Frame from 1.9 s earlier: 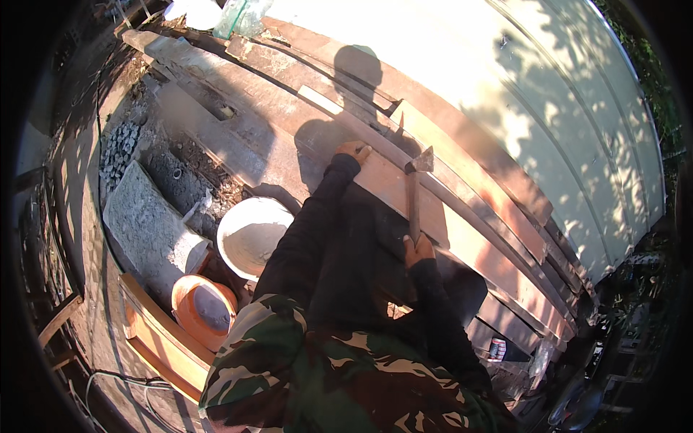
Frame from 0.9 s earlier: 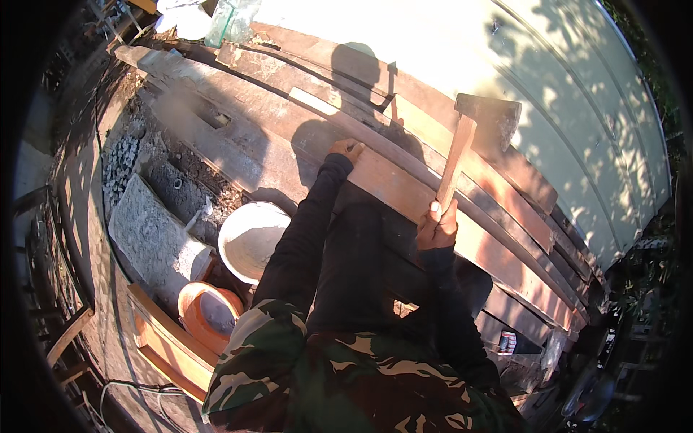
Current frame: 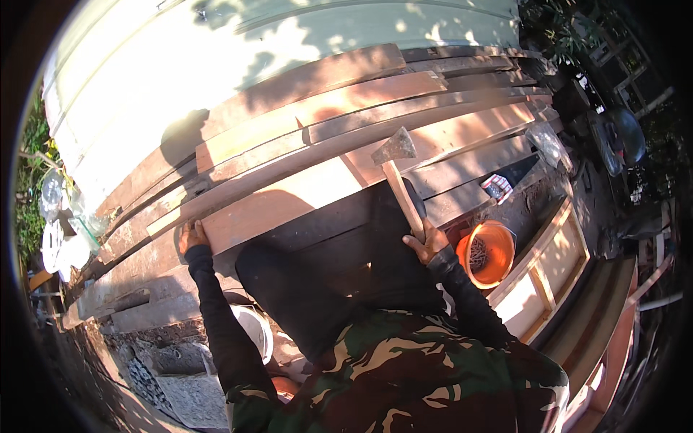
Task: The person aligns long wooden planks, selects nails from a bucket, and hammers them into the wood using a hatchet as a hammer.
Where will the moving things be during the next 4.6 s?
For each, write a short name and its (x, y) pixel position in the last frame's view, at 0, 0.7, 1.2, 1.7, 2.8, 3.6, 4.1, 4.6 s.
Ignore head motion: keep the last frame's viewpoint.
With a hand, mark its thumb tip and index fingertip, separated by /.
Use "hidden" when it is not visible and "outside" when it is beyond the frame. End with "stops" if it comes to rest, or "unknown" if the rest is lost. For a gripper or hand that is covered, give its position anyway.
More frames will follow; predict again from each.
wooden-handled hatchet: (401, 189) (449, 199) (451, 208) stops
long reddish wooden plank: (374, 162) (380, 146) (387, 155) stops
handful of nails: hidden hidden (377, 241) (344, 280) stops
left hand: (196, 222)/(192, 220) (276, 217)/(284, 219) (372, 230)/(383, 232) (335, 262)/(344, 267) (333, 268)/(342, 271) (337, 267)/(345, 272) stops
right hand: (405, 238)/(417, 226) (418, 217)/(426, 221) (448, 232)/(449, 236) (468, 248)/(466, 245) (470, 249)/(467, 247) (473, 249)/(471, 245) (461, 252)/(462, 250) (477, 253)/(479, 249)

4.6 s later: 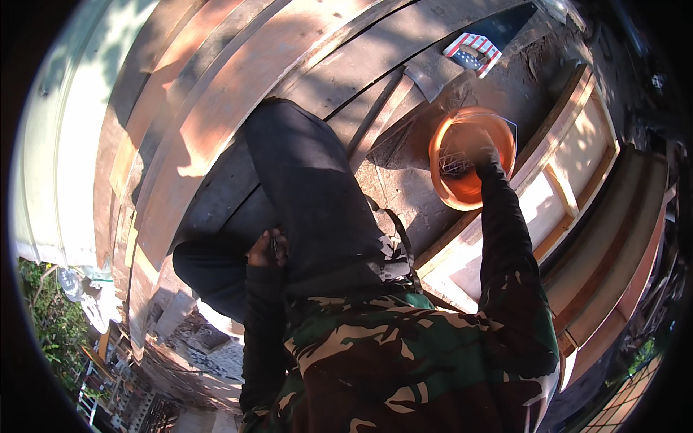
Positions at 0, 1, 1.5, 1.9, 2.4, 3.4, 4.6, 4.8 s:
long reddish wooden plank: (238, 87) (238, 87) (238, 87) (238, 87) (238, 87) (238, 87) (238, 87) (235, 115)
handful of nails: (273, 247) (274, 247) (271, 247) (272, 246) (269, 244) (294, 235) hidden hidden
small pinch of nails: hidden hidden (465, 127) hidden hidden (349, 199) hidden hidden
left hand: (264, 232)/(275, 233) (263, 232)/(275, 233) (262, 231)/(274, 232) (261, 231)/(274, 233) (236, 235)/(265, 223) (265, 209)/(296, 205) (256, 243)/(267, 234) (212, 236)/(220, 232)
right hand: (466, 144)/(469, 137) (455, 133)/(459, 132) (458, 127)/(462, 123) (453, 138)/(454, 130) (451, 134)/(451, 127) (358, 185)/(345, 192) (265, 207)/(222, 158) (249, 152)/(195, 106)

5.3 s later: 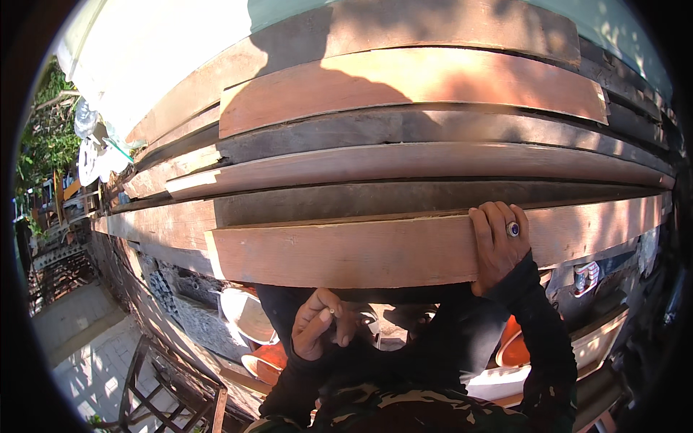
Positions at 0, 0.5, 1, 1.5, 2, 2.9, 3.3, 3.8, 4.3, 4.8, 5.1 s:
wooden-handled hatchet: (537, 293) (537, 293) (537, 293) (537, 293) (518, 266) (556, 340) (466, 293) (449, 263) (459, 280) (557, 331) (518, 325)
long reddish wooden plank: (444, 249) (461, 253) (456, 249) (493, 223) (493, 193) (485, 207) (506, 208) (499, 203) (503, 205) (489, 197) (482, 201)
single nail: hidden (328, 266) (333, 266) (383, 213) (383, 196) hidden hidden hidden hidden hidden hidden
left hand: (325, 312)/(335, 314) (322, 267)/(329, 257) (333, 267)/(338, 262) (387, 218)/(382, 211) (371, 196)/(369, 190) (399, 205)/(398, 200) (404, 204)/(404, 199) (401, 199)/(403, 196) (374, 183)/(366, 172) (354, 174)/(343, 178) (350, 186)/(352, 179)
right hand: (477, 265)/(478, 210) (482, 267)/(481, 207) (479, 268)/(483, 205) (523, 294)/(540, 288) (487, 273)/(481, 273) (531, 339)/(538, 331) (461, 333)/(479, 316) (457, 312)/(473, 292) (449, 326)/(465, 310) (458, 345)/(486, 340) (462, 358)/(486, 350)

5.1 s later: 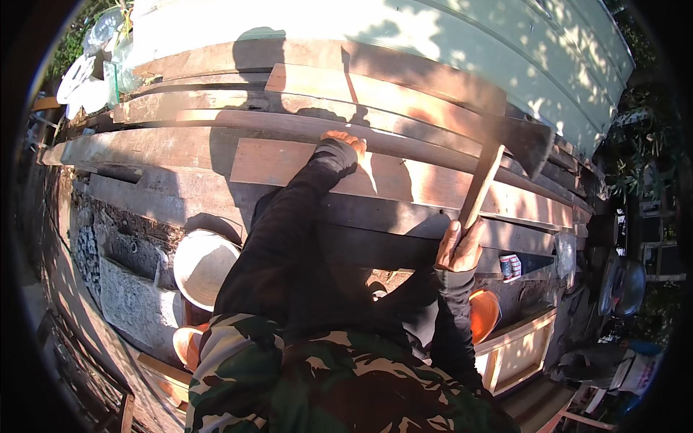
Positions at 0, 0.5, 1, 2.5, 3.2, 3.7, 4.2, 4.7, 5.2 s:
wooden-handled hatchet: (484, 179) (538, 210) (422, 192) (433, 198) (462, 301) (450, 290) (431, 297) (445, 301) (445, 301)
long reddish wooden plank: (435, 185) (433, 185) (446, 187) (445, 187) (449, 182) (465, 188) (451, 186) (458, 186) (441, 195)
left hand: (363, 146)/(357, 148) (363, 150)/(358, 148) (366, 147)/(360, 150) (370, 143)/(358, 149) (377, 202)/(382, 148) (369, 195)/(385, 151) (329, 188)/(347, 147) (302, 198)/(317, 140) (362, 166)/(361, 149)
right hand: (455, 226)/(468, 222) (465, 226)/(469, 224) (433, 233)/(436, 239) (425, 236)/(434, 240) (432, 312)/(436, 313) (409, 306)/(417, 308) (391, 302)/(392, 311) (434, 289)/(434, 294) (485, 215)/(508, 191)

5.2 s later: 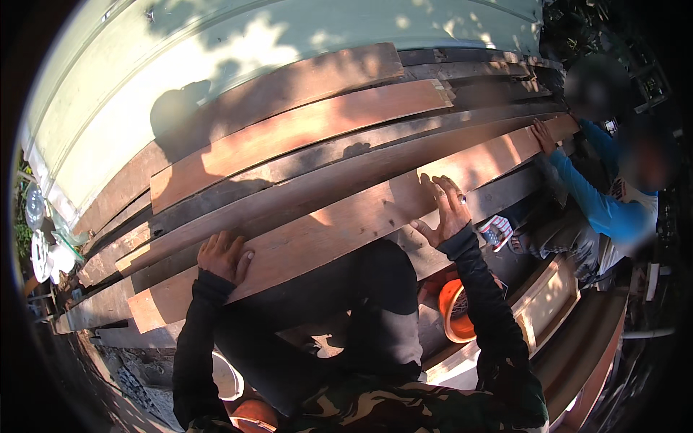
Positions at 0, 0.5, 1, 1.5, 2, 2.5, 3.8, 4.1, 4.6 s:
long reddish wooden plank: (363, 216) (372, 235) (375, 237) (356, 208) (337, 200) (344, 209) stops
handful of nails: hidden hidden hidden hidden hidden hidden (338, 336) (348, 332) (352, 335)
left hand: (249, 256)/(239, 241) (255, 272)/(243, 249) (254, 272)/(242, 250) (251, 249)/(242, 239) (242, 244)/(238, 235) (283, 309)/(293, 291) (338, 344)/(345, 312) (346, 340)/(351, 306) (348, 338)/(359, 312)
right hand: (415, 225)/(432, 181) (424, 215)/(408, 174) (427, 221)/(413, 179) (414, 217)/(408, 179) (405, 320)/(410, 321) (400, 315)/(410, 315) (417, 308)/(420, 307) (384, 347)/(381, 341) (368, 356)/(364, 350)

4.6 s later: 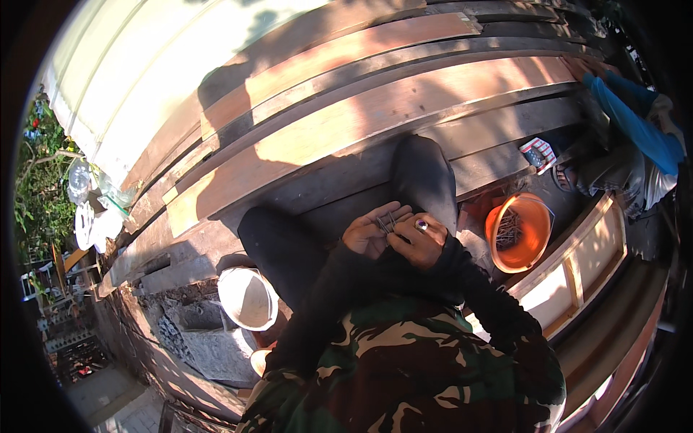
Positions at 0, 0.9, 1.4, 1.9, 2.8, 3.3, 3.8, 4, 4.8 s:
wooden-handled hatchet: hidden hidden hidden (463, 218) (476, 217) (483, 216) (469, 157) (433, 107) (429, 97)
long reddish wooden plank: (379, 106) (379, 106) (379, 106) (379, 106) (409, 104) stops
single nail: hidden (391, 222) (396, 170) (399, 120) (398, 86) (397, 88) (399, 86) (396, 86) (403, 87)
left hand: (383, 227)/(396, 204) (371, 207)/(387, 212) (402, 237)/(404, 227) (406, 124)/(404, 120) (399, 89)/(397, 85) (398, 91)/(397, 87) (397, 88)/(398, 86) (400, 88)/(400, 85) (403, 89)/(403, 86)
right hand: (404, 246)/(398, 236) (404, 225)/(403, 224) (417, 228)/(414, 224) (456, 224)/(468, 223) (445, 244)/(452, 243) (473, 244)/(476, 240) (466, 202)/(474, 183) (453, 160)/(461, 138) (446, 143)/(455, 123)

